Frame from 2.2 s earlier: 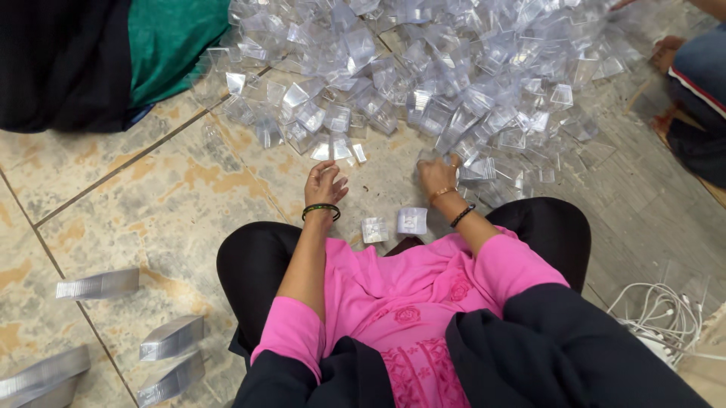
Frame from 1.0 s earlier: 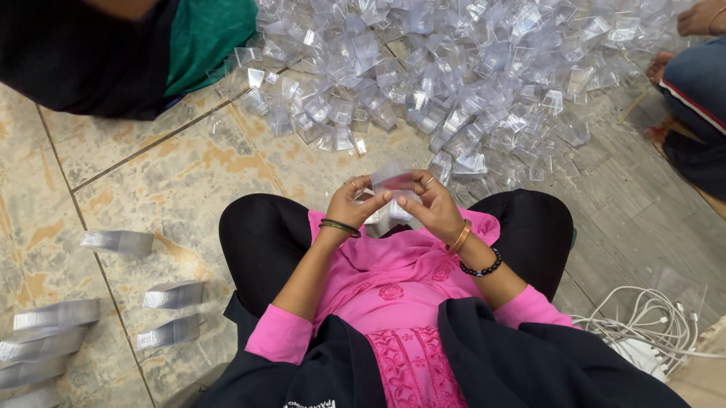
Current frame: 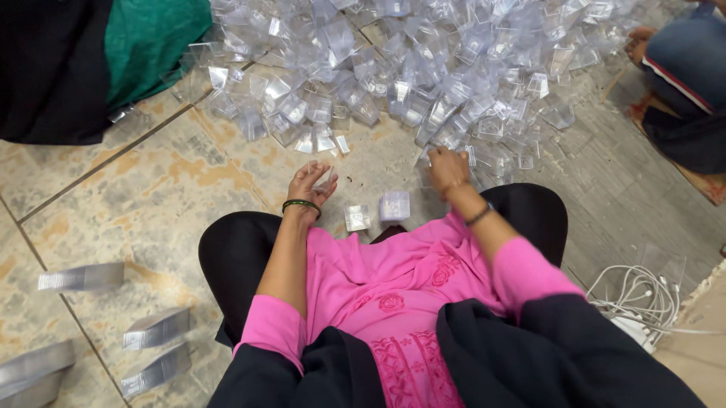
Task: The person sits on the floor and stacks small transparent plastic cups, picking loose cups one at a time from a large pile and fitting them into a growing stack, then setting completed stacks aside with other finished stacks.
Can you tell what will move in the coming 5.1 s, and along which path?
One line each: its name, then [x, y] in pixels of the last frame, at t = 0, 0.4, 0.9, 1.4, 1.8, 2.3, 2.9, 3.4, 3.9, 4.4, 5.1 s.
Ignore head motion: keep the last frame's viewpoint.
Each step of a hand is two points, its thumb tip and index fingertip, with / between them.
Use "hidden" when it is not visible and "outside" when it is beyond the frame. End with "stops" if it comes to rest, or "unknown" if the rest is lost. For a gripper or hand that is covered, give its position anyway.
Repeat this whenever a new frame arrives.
tall stack of clear plastic cups: [394, 206] [394, 206] [394, 206] [394, 205] [394, 204] [394, 203] [418, 162] [408, 179] [385, 217] [376, 220] [373, 217]
clear plastic cup: [429, 159] [397, 147] [351, 187] [362, 188] [372, 183] hidden hidden hidden hidden hidden hidden
clear plastic cup: hidden hidden [432, 162] [368, 188] [376, 184] hidden hidden hidden hidden hidden hidden
left hand: [324, 161]/[319, 155] [346, 178]/[337, 158] [331, 162]/[356, 162] [352, 167]/[367, 158] [360, 170]/[372, 157] [368, 200]/[393, 177] [387, 156]/[404, 160] [388, 196]/[392, 161] [380, 189]/[390, 181] [375, 193]/[376, 188] [373, 204]/[358, 195]
right hand: [426, 168]/[423, 153] [400, 137]/[400, 134] [426, 175]/[427, 173] [366, 199]/[361, 192] [383, 194]/[377, 185] [399, 211]/[397, 206] [447, 161]/[440, 163] [435, 191]/[429, 163] [412, 208]/[400, 191] [401, 204]/[391, 199] [406, 188]/[400, 185]

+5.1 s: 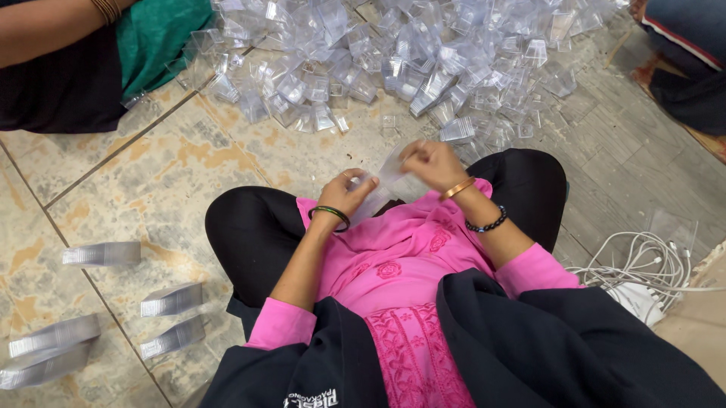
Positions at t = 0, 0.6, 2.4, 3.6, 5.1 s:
tall stack of clear plastic cups: [374, 193] [355, 199] [260, 136] [371, 219] [364, 204]
left hand: [375, 183]/[361, 175] [365, 192]/[348, 174] [208, 111]/[241, 92] [332, 187]/[348, 181] [325, 189]/[370, 191]
right hand: [407, 164]/[401, 162] [374, 196]/[369, 192] [432, 116]/[430, 113] [386, 239]/[389, 196] [391, 199]/[389, 167]

